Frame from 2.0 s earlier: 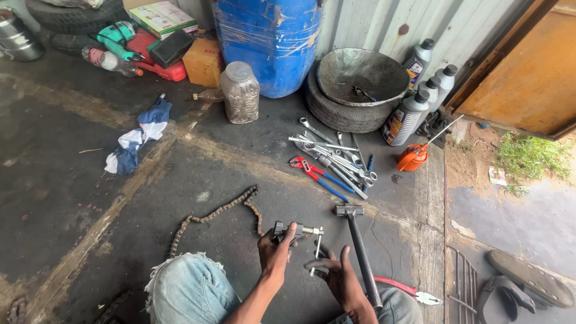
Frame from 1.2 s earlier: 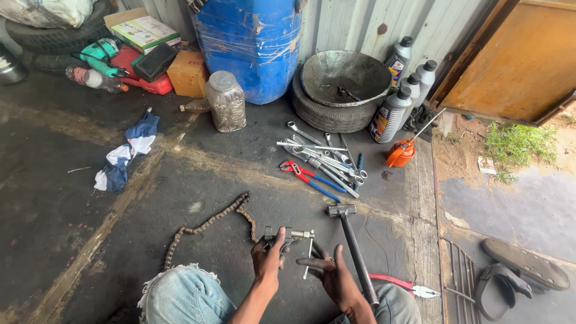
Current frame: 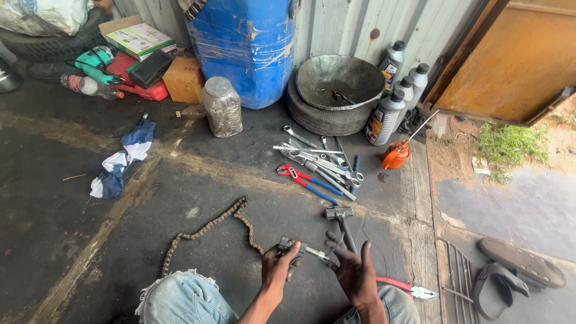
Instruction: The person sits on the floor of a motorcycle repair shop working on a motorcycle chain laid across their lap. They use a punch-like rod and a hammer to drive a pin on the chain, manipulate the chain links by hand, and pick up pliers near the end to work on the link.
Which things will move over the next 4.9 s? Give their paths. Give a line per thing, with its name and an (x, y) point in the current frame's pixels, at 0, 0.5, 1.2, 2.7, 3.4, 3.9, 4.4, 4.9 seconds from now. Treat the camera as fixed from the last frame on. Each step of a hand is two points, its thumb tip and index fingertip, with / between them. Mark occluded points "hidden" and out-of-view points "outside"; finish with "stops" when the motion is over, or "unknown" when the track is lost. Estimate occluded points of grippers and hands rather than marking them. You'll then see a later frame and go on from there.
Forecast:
silver T-handle punch screw: (319, 255) (325, 255) (323, 258) (296, 226) (292, 225) (291, 226) (293, 226) (296, 229)
black chain breaker body: (287, 246) (292, 245) (277, 246) (294, 315) stops
left hand: (298, 243)/(297, 255) (303, 242)/(302, 255) (294, 252)/(282, 249) (300, 236)/(298, 232) (298, 234)/(296, 228) (294, 233)/(291, 225) (295, 235)/(295, 226) (297, 237)/(296, 230)
right hand: (371, 242)/(330, 241) (358, 240)/(327, 253) (314, 268)/(318, 263) (316, 255)/(321, 243) (324, 247)/(325, 245) (298, 249)/(296, 239) (297, 245)/(297, 240) (297, 245)/(301, 243)

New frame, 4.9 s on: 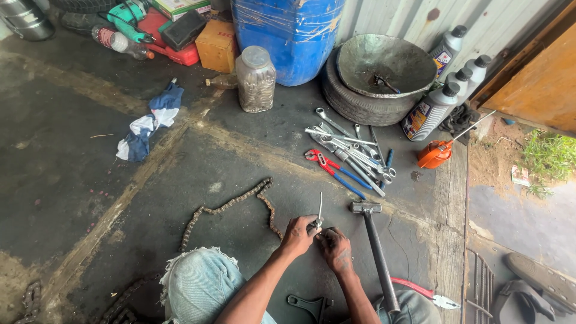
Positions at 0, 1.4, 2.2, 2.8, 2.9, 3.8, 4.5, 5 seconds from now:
steel hammer with dark handle: (375, 249) (375, 249) (375, 249) (375, 249) (375, 249) (374, 243) (367, 237) (335, 249)
right hand: (318, 236)/(322, 234) (318, 237)/(322, 232) (319, 237)/(321, 233) (318, 236)/(322, 233) (318, 237)/(323, 234) (365, 250)/(389, 237) (353, 254)/(355, 255) (330, 280)/(348, 251)

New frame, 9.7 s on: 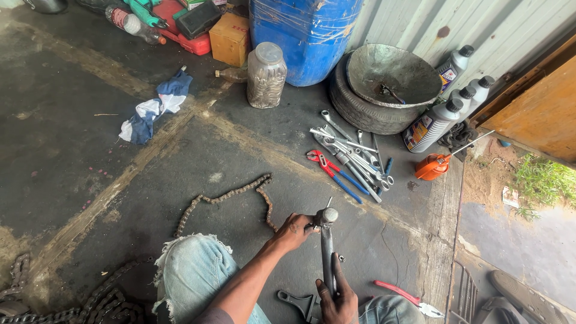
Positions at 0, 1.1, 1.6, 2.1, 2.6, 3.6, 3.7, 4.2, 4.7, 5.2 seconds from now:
steel hammer with dark handle: (328, 251) (329, 249) (332, 249) (345, 250) (348, 255) (348, 241) stops
silver T-handle punch screw: (311, 225) (314, 224) (316, 221) (300, 206) (299, 213) (304, 210) (304, 211) (304, 203) (319, 212) (320, 214)
left hand: (312, 230)/(314, 225) (311, 229)/(315, 221) (307, 227)/(314, 218) (301, 213)/(297, 210) (303, 238)/(291, 213) (304, 232)/(294, 209) (305, 232)/(296, 213) (308, 207)/(298, 200) (321, 221)/(315, 211) (320, 223)/(317, 212)
right hand: (320, 282)/(337, 258) (319, 280)/(339, 256) (322, 279)/(342, 254) (335, 276)/(355, 254) (335, 274)/(352, 250) (316, 236)/(317, 225) stops

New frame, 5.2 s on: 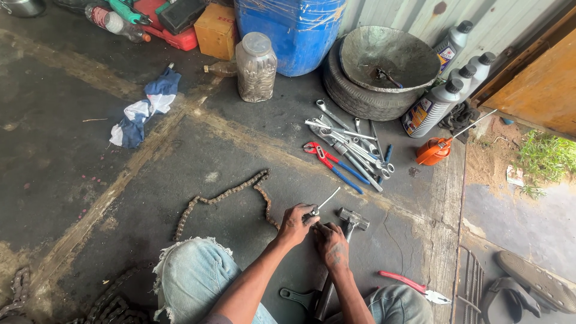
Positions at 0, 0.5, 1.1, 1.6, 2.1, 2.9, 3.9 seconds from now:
right hand: (318, 231)/(317, 222) (318, 232)/(317, 224) (317, 232)/(317, 225) (318, 232)/(318, 226) (319, 235)/(318, 227) (319, 233)/(319, 227) (338, 238)/(349, 238)

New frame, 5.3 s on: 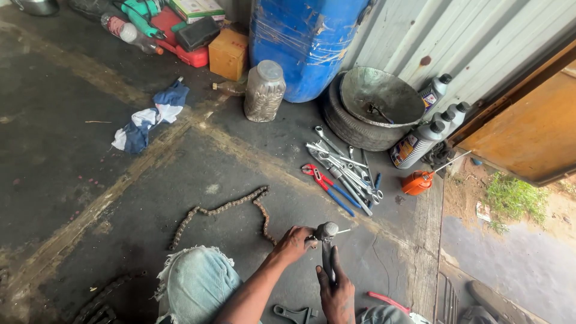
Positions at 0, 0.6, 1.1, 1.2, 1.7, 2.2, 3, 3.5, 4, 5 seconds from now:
steel hammer with dark handle: (327, 257) (329, 257) (338, 256) (353, 250) (360, 260) (356, 278) (351, 280) (351, 280) (346, 277) (347, 271)
right hand: (319, 267)/(338, 247) (321, 266)/(341, 247) (327, 266)/(344, 249) (342, 260)/(362, 238) (349, 266)/(371, 250) (350, 284)/(363, 275) (344, 285)/(359, 277) (344, 285)/(360, 276) (338, 285)/(355, 274) (340, 279)/(357, 264)

